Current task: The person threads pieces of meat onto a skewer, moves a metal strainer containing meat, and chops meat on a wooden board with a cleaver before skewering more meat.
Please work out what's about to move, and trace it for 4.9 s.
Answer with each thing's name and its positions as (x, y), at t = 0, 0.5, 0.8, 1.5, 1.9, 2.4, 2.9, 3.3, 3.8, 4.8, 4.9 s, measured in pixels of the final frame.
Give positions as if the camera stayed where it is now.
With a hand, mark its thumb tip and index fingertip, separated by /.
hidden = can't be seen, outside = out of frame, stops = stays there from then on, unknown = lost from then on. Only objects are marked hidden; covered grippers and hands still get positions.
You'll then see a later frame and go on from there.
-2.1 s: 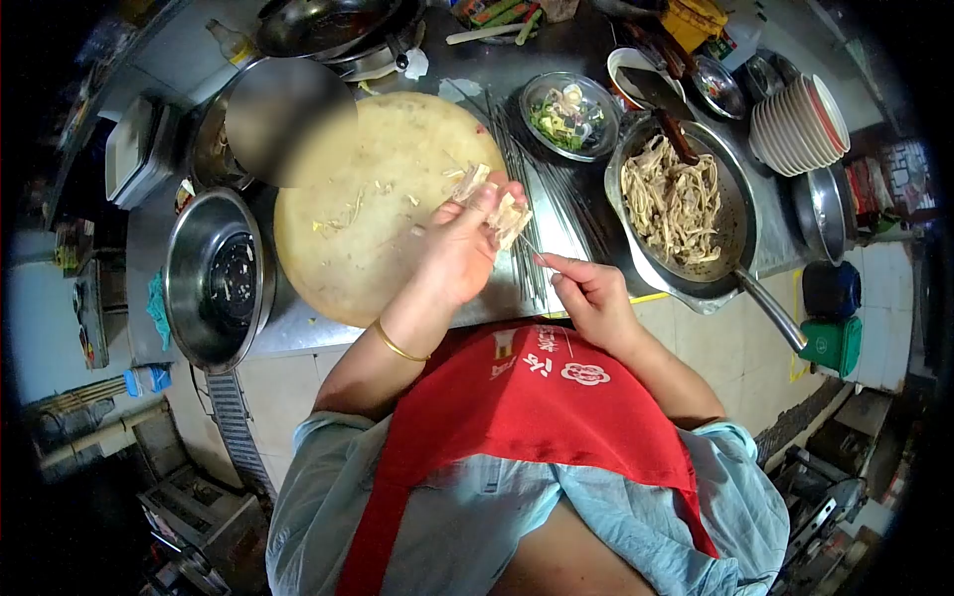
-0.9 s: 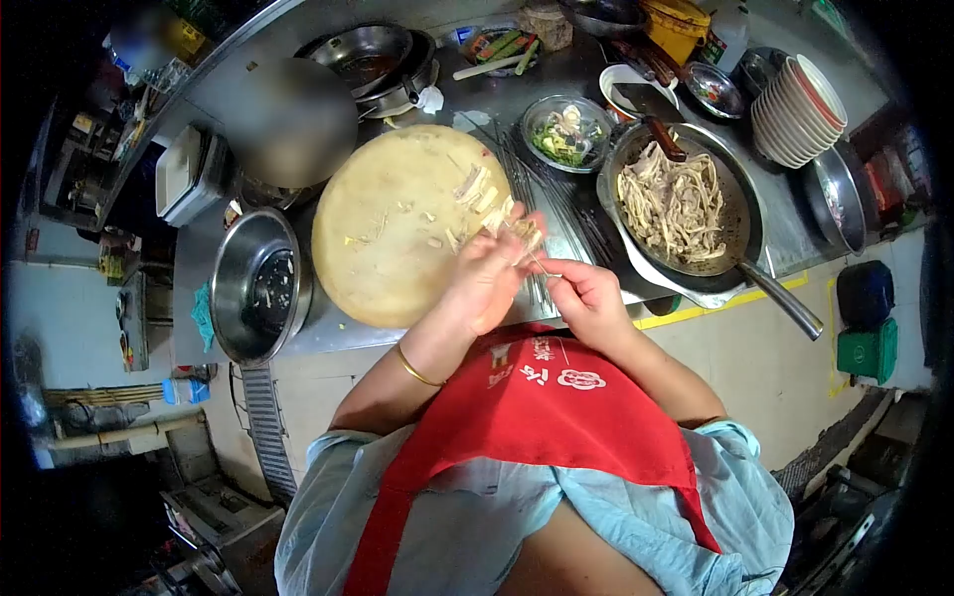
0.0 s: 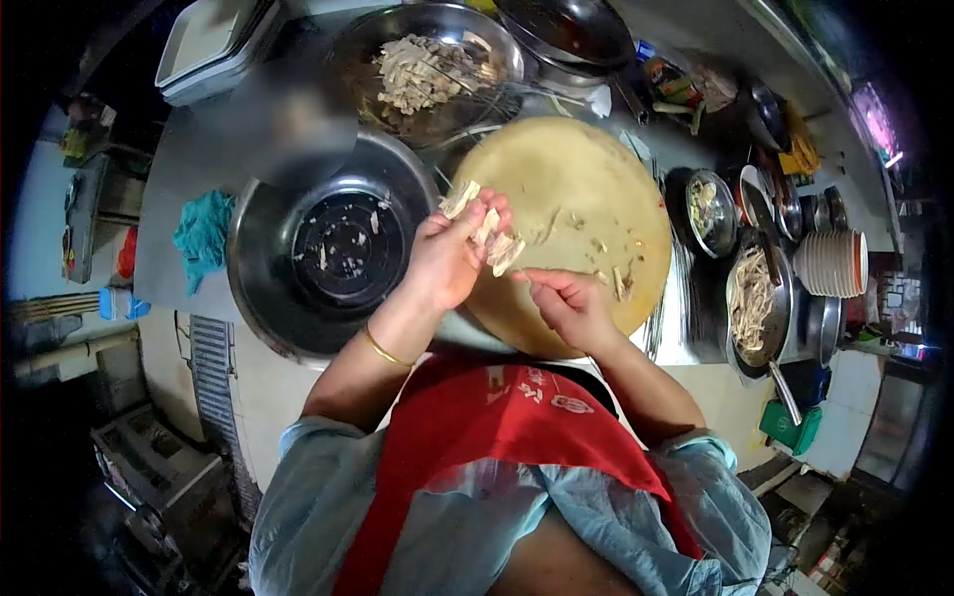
metal skewer with meat pieces: (489, 231) (429, 26) (459, 26) hidden hidden hidden hidden hidden hidden hidden hidden
handful of pale meat strips: hidden hidden hidden hidden hidden hidden hidden hidden (733, 277) (789, 311) (784, 309)
left hand: (476, 206)/(488, 195) (305, 252)/(326, 232) (329, 253)/(349, 231) (601, 238)/(615, 230) (761, 328)/(763, 318) (764, 328)/(763, 304) (749, 281)/(739, 263) (763, 313)/(765, 304) (741, 286)/(737, 271) (802, 320)/(799, 307) (797, 316)/(794, 304)
right hand: (536, 291)/(517, 279) (468, 55)/(462, 47) (468, 81)/(472, 70) (751, 338)/(758, 348) (779, 379)/(784, 375) (787, 375)/(788, 373) stops

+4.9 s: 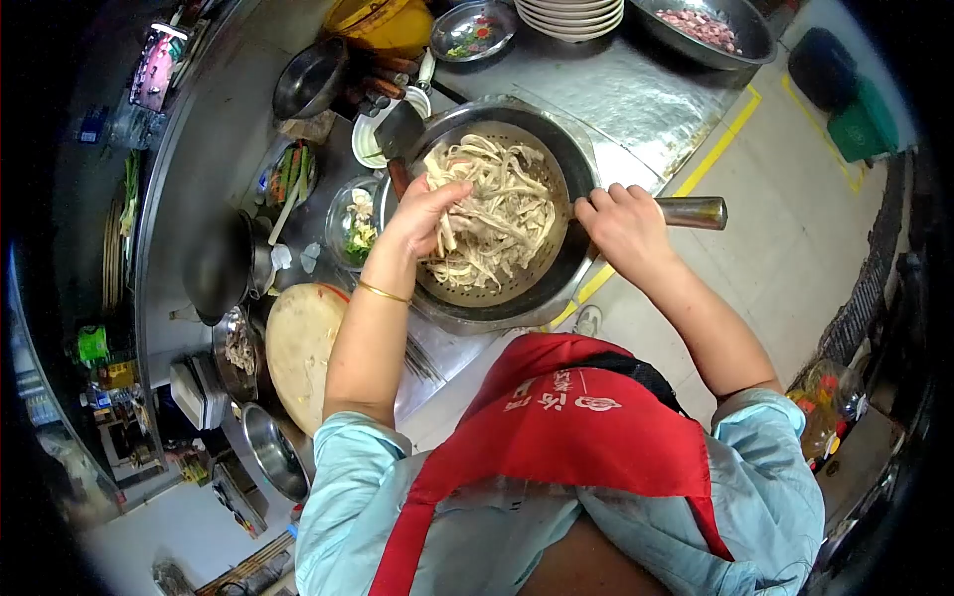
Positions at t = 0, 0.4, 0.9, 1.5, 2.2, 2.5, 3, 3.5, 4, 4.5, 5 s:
metal strainer with long handle: (492, 213) (494, 213) (455, 233) stops
cleaver with wooden handle: (398, 139) (398, 139) (398, 139) (392, 140) (354, 302) (346, 375) (331, 402) (323, 390) (348, 413) (348, 409) (349, 379)
handful of pale meat strips: (452, 201) (432, 204) (282, 345) (302, 391) (287, 402) (288, 406) (289, 415) (289, 415) (289, 415) (289, 415) (294, 398)
left hand: (467, 183)/(466, 165) (453, 193)/(460, 188) (264, 335)/(268, 322) (303, 403)/(293, 390) (289, 412)/(285, 400) (312, 410)/(308, 399) (325, 439)/(321, 434) (334, 426)/(327, 422) (336, 442)/(332, 442) (338, 437)/(334, 438) (310, 403)/(304, 396)
right hand: (600, 220)/(599, 218) (597, 222)/(593, 216) (442, 364)/(422, 358) (403, 188)/(387, 166) (366, 389)/(359, 359) (368, 439)/(358, 414) (351, 446)/(332, 432) (337, 447)/(324, 429) (359, 446)/(348, 432) (361, 446)/(353, 431) (361, 430)/(359, 415)

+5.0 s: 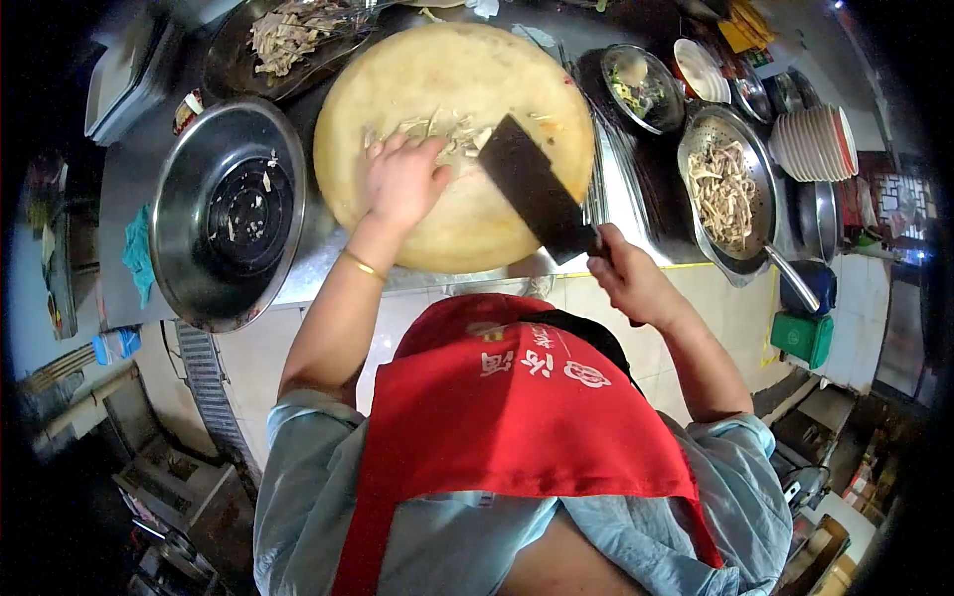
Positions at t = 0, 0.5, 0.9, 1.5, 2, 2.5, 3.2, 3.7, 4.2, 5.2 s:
cleaver with wooden handle: (534, 186) (544, 186) (488, 215) (490, 170) (469, 231) (517, 179) (476, 168) (484, 178) (519, 189) (488, 220)
handful of pale meat strips: (425, 139) (406, 149) (406, 149) (406, 149) (406, 149) (431, 138) (508, 165) stops
left hand: (441, 166)/(443, 149) (413, 237)/(412, 225) (413, 248)/(413, 238) (440, 231)/(437, 223) (387, 194)/(379, 185) (396, 148)/(391, 139) (435, 234)/(432, 229) (395, 197)/(384, 189) (371, 138)/(372, 132) (376, 202)/(371, 191)
right hand: (592, 264)/(601, 245) (598, 275)/(602, 241) (562, 280)/(561, 247) (575, 265)/(573, 229) (565, 293)/(560, 260) (579, 247)/(578, 226) (542, 236)/(549, 209) (551, 260)/(557, 235) (580, 261)/(582, 244) (575, 276)/(560, 244)

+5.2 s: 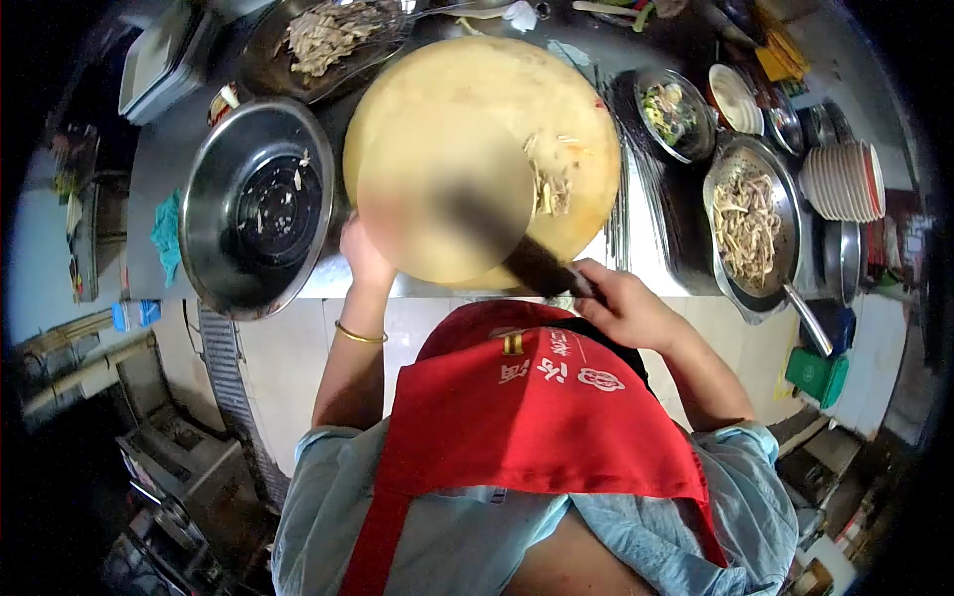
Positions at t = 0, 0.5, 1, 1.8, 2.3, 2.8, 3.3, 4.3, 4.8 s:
cleaver with wooden handle: (507, 241) (462, 215) (509, 67) (516, 77) stops
thin metal skewer: hidden hidden hidden hidden hidden hidden (638, 269) (600, 220) (641, 239)
small pale meat piece: hidden (403, 222) (414, 229) (472, 205) (478, 211) (466, 211) (445, 173) (526, 107) (589, 144)
left hand: (401, 213)/(397, 202) (398, 239)/(392, 227) (409, 234)/(405, 227) (468, 215)/(466, 210) (472, 222)/(470, 217) (470, 219)/(466, 208) (432, 178)/(439, 176) (509, 119)/(528, 117) (574, 146)/(584, 144)
right hand: (584, 306)/(573, 272) (535, 277)/(534, 250) (580, 130)/(557, 96) (849, 490)/(769, 508) (662, 243)/(664, 239) (651, 244)/(658, 225) (659, 306)/(649, 298) (661, 319)/(643, 295) (687, 327)/(674, 305)

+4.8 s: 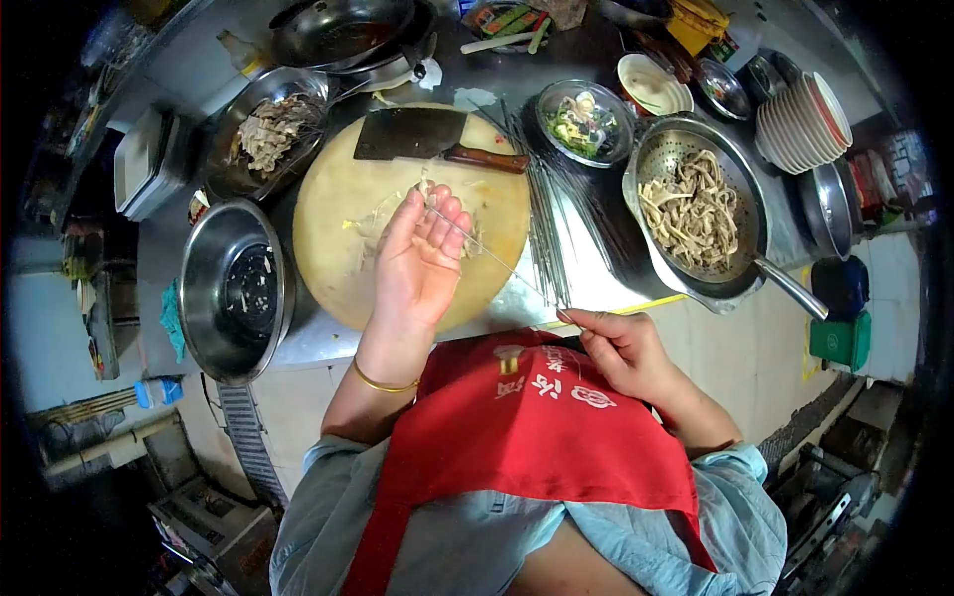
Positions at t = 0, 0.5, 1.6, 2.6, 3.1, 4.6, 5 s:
thin metal skewer: (499, 261) (510, 281) (489, 264) (480, 275) (486, 280) (484, 253) (491, 263)
left hand: (409, 197)/(423, 192) (463, 229)/(478, 224) (414, 235)/(414, 225) (392, 224)/(406, 218) (454, 250)/(467, 244) (392, 199)/(402, 200) (394, 201)/(394, 190)
right hand: (590, 336)/(569, 315) (588, 343)/(568, 325) (561, 318)/(533, 313) (565, 329)/(541, 322) (554, 323)/(532, 316) (561, 318)/(537, 308) (569, 326)/(544, 315)

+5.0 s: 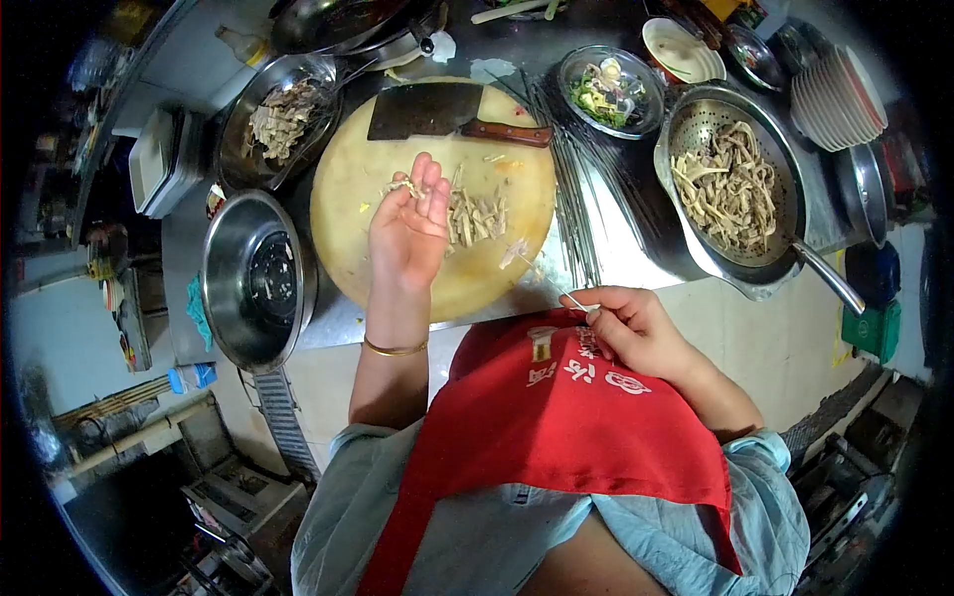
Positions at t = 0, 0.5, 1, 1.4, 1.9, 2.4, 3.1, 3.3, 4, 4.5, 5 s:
thin metal skewer: (510, 250) (505, 260) (503, 257) (508, 256) (513, 248) (514, 224) (511, 254) (501, 273) stops
pale meat strip: (407, 186) (397, 191) (401, 192) (413, 190) (460, 209) (524, 236) (518, 257) (504, 275) stops
pale meat strip: hidden hidden hidden hidden hidden (406, 233) (402, 218) (390, 212) (387, 211) (382, 213) (379, 214)
left hand: (404, 187)/(403, 174) (396, 194)/(386, 170) (396, 194)/(391, 171) (411, 192)/(405, 164) (461, 207)/(458, 176) (402, 240)/(404, 226) (407, 225)/(406, 215) (371, 212)/(381, 201) (403, 210)/(386, 199) (394, 210)/(378, 202) (388, 210)/(372, 202)
right hand: (593, 318)/(568, 307) (598, 323)/(574, 312) (595, 320)/(570, 309) (595, 319)/(570, 308) (590, 309)/(563, 301) (591, 292)/(568, 284) (588, 311)/(564, 301) (581, 322)/(555, 313) (591, 328)/(565, 316) stops

